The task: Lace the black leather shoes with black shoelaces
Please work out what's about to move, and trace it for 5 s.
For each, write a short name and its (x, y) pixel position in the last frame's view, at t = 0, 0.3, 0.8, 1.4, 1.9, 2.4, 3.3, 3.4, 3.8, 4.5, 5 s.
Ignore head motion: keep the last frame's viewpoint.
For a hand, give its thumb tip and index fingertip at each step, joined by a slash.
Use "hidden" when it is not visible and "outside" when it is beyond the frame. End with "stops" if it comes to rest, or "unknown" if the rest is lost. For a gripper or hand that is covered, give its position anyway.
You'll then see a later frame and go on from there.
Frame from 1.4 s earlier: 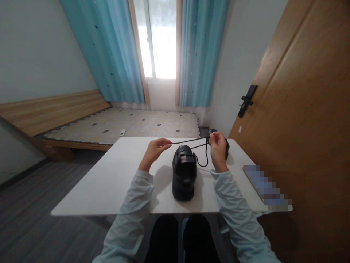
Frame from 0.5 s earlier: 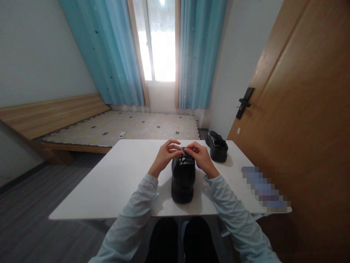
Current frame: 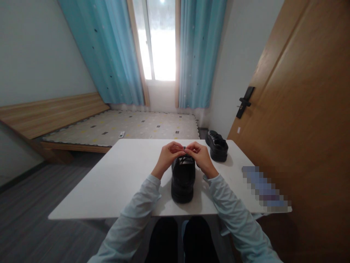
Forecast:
black shoelace: (184, 152) (184, 153) (187, 143) (184, 126) (185, 126) (179, 120) (190, 107) (191, 109) (195, 112) (182, 112) (165, 150)
left hand: (186, 153)/(182, 149) (187, 154)/(182, 148) (186, 133)/(183, 130) (183, 97)/(180, 95) (186, 92)/(182, 91) (178, 85)/(178, 80) (203, 57)/(204, 52) (205, 58)/(205, 54) (209, 68)/(208, 62) (179, 71)/(181, 69) (168, 132)/(166, 133)
right hand: (184, 150)/(186, 151) (184, 149)/(187, 151) (181, 157)/(183, 151) (187, 149)/(190, 144) (192, 148)/(194, 151) (196, 140)/(198, 142) (178, 156)/(178, 151) (178, 154)/(178, 152) (180, 149)/(181, 149) (187, 146)/(193, 139) (178, 157)/(181, 159)

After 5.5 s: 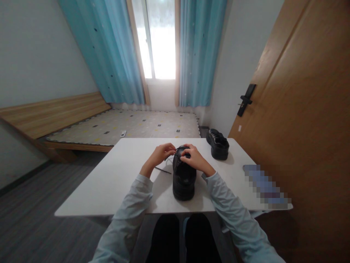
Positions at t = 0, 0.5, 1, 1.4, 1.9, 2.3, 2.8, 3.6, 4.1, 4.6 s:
black shoelace: (167, 164) (168, 163) (169, 162) (170, 161) (172, 149) (179, 149) (193, 148) (198, 150) (194, 154) (194, 156)
left hand: (176, 152)/(175, 152) (176, 157)/(177, 155) (177, 156)/(178, 155) (177, 157)/(177, 154) (164, 148)/(167, 147) (172, 148)/(171, 147) (178, 152)/(178, 152) (190, 161)/(197, 158) (189, 162)/(190, 160) (188, 163)/(189, 161)
right hand: (181, 158)/(180, 158) (180, 158)/(179, 157) (182, 156)/(178, 156) (180, 157)/(179, 157) (185, 154)/(184, 156) (196, 144)/(198, 146) (215, 132)/(215, 137) (218, 131)/(217, 134) (197, 152)/(194, 150) (194, 154)/(194, 155)

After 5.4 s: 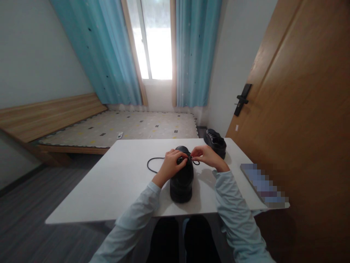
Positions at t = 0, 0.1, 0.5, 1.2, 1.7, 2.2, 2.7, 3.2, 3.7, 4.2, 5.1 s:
black shoelace: (192, 159) (193, 159) (191, 158) (178, 152) (176, 156) (177, 158) (175, 160) (176, 160) (178, 158) (181, 158) (182, 158)
left hand: (186, 160)/(188, 159) (186, 161)/(188, 158) (186, 157)/(186, 158) (170, 144)/(171, 147) (168, 144)/(169, 148) (177, 155)/(177, 157) (176, 161)/(175, 160) (178, 162)/(176, 160) (179, 156)/(176, 158) (180, 156)/(179, 158) (169, 155)/(167, 156)
right hand: (192, 160)/(191, 158) (191, 160)/(191, 157) (190, 156)/(188, 155) (186, 161)/(190, 159) (189, 162)/(191, 160) (183, 161)/(181, 161) (180, 165)/(178, 164) (178, 164)/(178, 164) (181, 162)/(182, 164) (188, 162)/(192, 163) (196, 162)/(199, 162)

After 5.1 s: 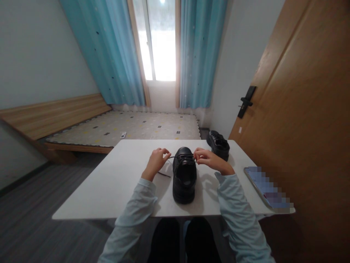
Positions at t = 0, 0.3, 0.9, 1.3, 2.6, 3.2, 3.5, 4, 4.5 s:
black shoelace: (184, 158) (184, 158) (183, 158) (184, 154) (192, 146) (200, 149) (199, 154) (199, 160) (199, 164)
left hand: (171, 155)/(169, 156) (167, 163)/(169, 157) (171, 151)/(173, 151) (181, 152)/(182, 152) (176, 151)/(178, 150) (177, 151)/(178, 151) (181, 152)/(184, 151) (187, 159)/(189, 157) (187, 159)/(190, 157)
right hand: (198, 162)/(201, 163) (196, 168)/(201, 167) (194, 171)/(202, 169) (192, 147)/(191, 147) (212, 137)/(212, 136) (227, 132)/(228, 136) (213, 138)/(212, 138) (195, 156)/(196, 157) (195, 158)/(194, 159)

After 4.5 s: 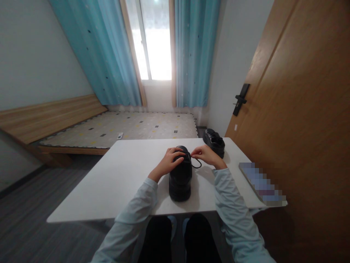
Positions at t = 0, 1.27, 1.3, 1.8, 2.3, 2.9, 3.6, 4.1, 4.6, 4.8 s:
black shoelace: (195, 163) (194, 163) (194, 163) (193, 165) (194, 164) (191, 158) (173, 148) (171, 156) stops
left hand: (183, 158)/(186, 156) (183, 151)/(186, 154) (183, 151)/(187, 154) (185, 154)/(186, 154) (186, 156)/(186, 156) (183, 152)/(183, 152) (154, 134)/(154, 138) (156, 141)/(154, 143) (157, 142)/(155, 145) (159, 144)/(157, 146)

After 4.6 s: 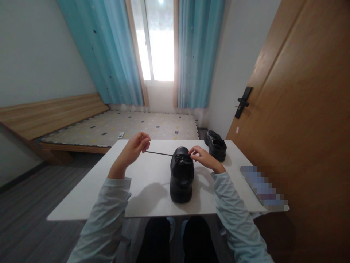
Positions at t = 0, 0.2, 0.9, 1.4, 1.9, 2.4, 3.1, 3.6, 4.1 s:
black shoelace: (166, 154) (165, 154) (173, 156) (171, 155) (171, 156) (171, 156) (173, 156) stops
left hand: (151, 139)/(148, 143) (153, 141)/(151, 144) (171, 155)/(172, 156) (170, 157)/(170, 155) (169, 159)/(170, 160) (170, 160)/(170, 159) (170, 159)/(171, 159) (171, 159)/(172, 157) (173, 160)/(172, 158)
right hand: (191, 157)/(188, 155) (190, 156)/(189, 155) (177, 154)/(175, 156) (176, 160)/(173, 159) (176, 161)/(173, 160) (176, 161)/(173, 160) (177, 155)/(173, 160) (177, 154)/(174, 158) (177, 159)/(174, 159)

